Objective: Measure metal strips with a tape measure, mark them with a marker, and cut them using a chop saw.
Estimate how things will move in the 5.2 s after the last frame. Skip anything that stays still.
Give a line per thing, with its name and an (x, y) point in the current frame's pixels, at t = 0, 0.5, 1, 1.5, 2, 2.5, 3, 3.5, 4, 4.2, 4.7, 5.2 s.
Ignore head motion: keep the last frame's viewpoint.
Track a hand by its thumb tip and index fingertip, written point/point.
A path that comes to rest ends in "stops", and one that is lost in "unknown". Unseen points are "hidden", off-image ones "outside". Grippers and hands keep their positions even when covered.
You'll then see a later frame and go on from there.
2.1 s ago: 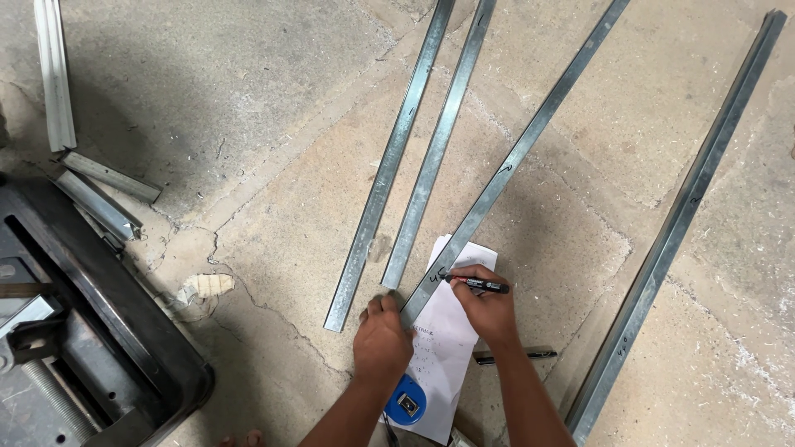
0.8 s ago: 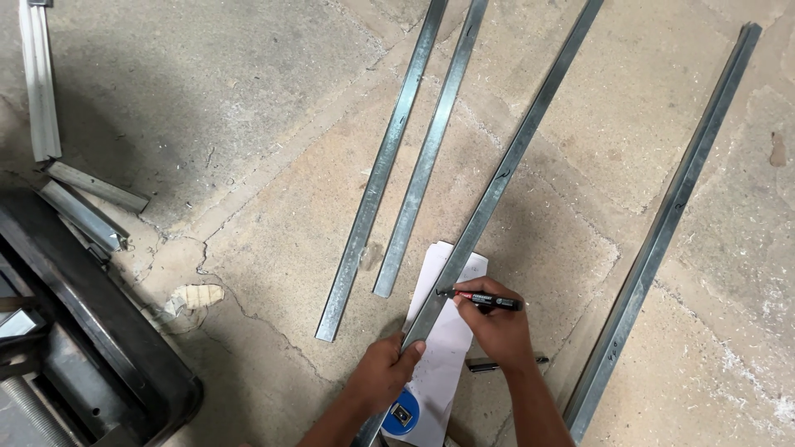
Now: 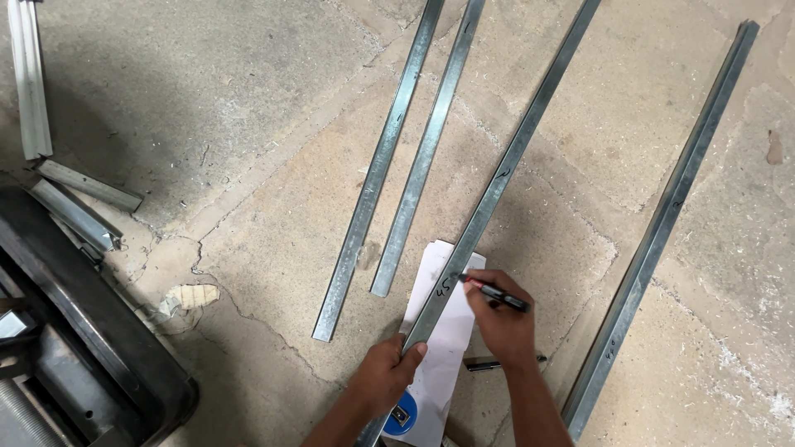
black marker: (496, 293) (509, 411) (600, 419) (593, 383) (587, 400) (478, 388) (480, 396) outside (317, 362) (269, 332) (353, 325) (352, 326)
long galvanized metal strip: (497, 184) (537, 186) (656, 189) (672, 221) (633, 223) stops
left hand: (425, 343)/(418, 362) (466, 374)/(450, 371) (594, 379)/(572, 362) (494, 371)/(500, 352) (489, 369)/(480, 357) (394, 349)/(444, 355) (424, 361)/(448, 372) outside (307, 387)/(304, 380) (265, 363)/(272, 360) (346, 340)/(351, 353) (346, 341)/(354, 338)
right hand: (468, 285)/(468, 276) (502, 384)/(493, 377) (606, 374)/(599, 382) (576, 365)/(598, 373) (567, 373)/(553, 358) (464, 378)/(440, 385) (441, 385)/(439, 392) (507, 420)/(486, 439) outside (431, 413)/(405, 415) (367, 347)/(355, 352) (351, 318)/(334, 330)

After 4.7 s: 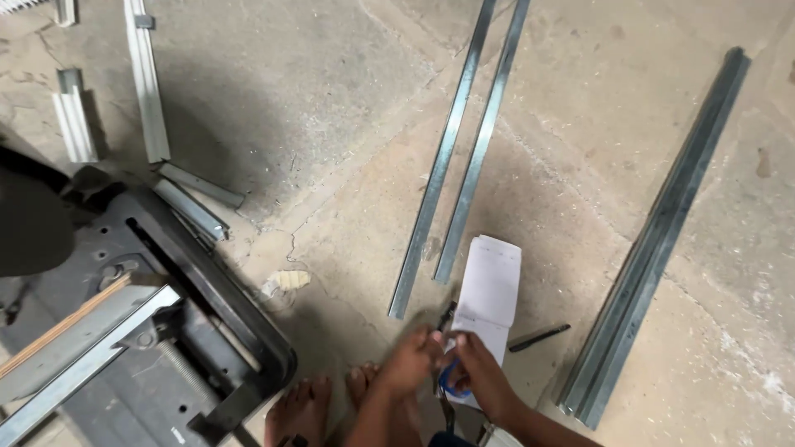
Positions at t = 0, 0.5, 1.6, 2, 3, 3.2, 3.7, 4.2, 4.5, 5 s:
black marker: (443, 322) (444, 322) (447, 285) (445, 285) (444, 279) (445, 280) (468, 283) (433, 285) (433, 285) (435, 279)
shorter galvanized metal strip: (442, 155) (442, 155) (442, 155) (442, 155) (442, 155) (442, 155) (429, 157) (415, 159) stops
left hand: (438, 334)/(440, 346) (442, 334)/(444, 333) (414, 317)/(392, 298) (413, 316)/(391, 298) (412, 317)/(390, 299) (411, 318)/(389, 299) (400, 301)/(390, 310) (391, 293)/(388, 296) (391, 293)/(385, 296) (391, 293)/(386, 304)
right hand: (460, 340)/(443, 345) (444, 315)/(425, 325) (424, 286)/(427, 282) (425, 286)/(427, 282) (424, 279)/(425, 274) (427, 278)/(427, 274) (450, 277)/(448, 275) (413, 286)/(415, 279) stops

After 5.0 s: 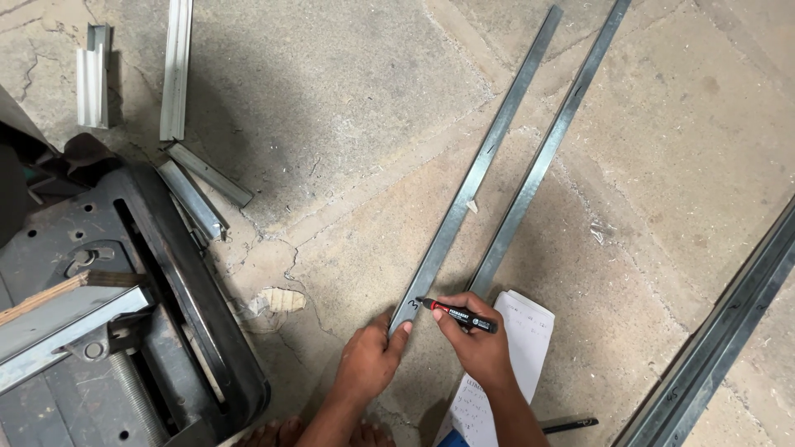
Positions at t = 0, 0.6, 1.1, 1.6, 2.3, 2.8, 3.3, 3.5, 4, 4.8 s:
black marker: (460, 314) (469, 307) (465, 305) (565, 344) (524, 325) (487, 313) (491, 312) (494, 313) (501, 310) (516, 328)
long galvanized metal strip: (544, 159) (544, 159) (544, 159) (544, 159) (544, 159) (544, 159) (544, 159) (544, 159) (544, 159) (529, 180)
left hand: (407, 322)/(399, 330) (407, 324)/(396, 335) (410, 330)/(393, 322) (421, 323)/(391, 289) (425, 346)/(420, 330) (418, 349)/(417, 333) (415, 351)/(414, 331) (416, 351)/(415, 333) (425, 347)/(413, 335) (451, 352)/(444, 371)
right hand: (436, 311)/(438, 305) (445, 304)/(446, 297) (443, 303)/(445, 296) (546, 330)/(546, 322) (509, 317)/(509, 313) (468, 312)/(468, 305) (471, 308)/(471, 304) (471, 309)/(472, 306) (476, 307)/(476, 302) (491, 326)/(493, 319)

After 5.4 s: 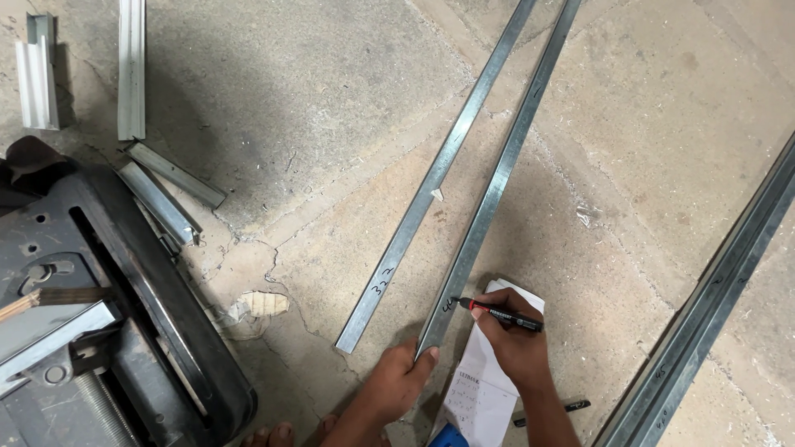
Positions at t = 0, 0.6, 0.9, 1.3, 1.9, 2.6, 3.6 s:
black marker: (501, 313) (522, 327) (512, 339) (495, 343) (481, 359) hidden hidden
long galvanized metal strip: (503, 173) (501, 161) (509, 157) stops
left hand: (434, 349)/(429, 369) (430, 357)/(400, 319) (419, 304)/(458, 303) (437, 311)/(471, 313) (486, 375)/(478, 360) unknown
right hand: (478, 312)/(479, 307) (496, 320)/(497, 313) (505, 334)/(486, 334) (470, 348)/(460, 347) (514, 331)/(486, 326) outside unknown

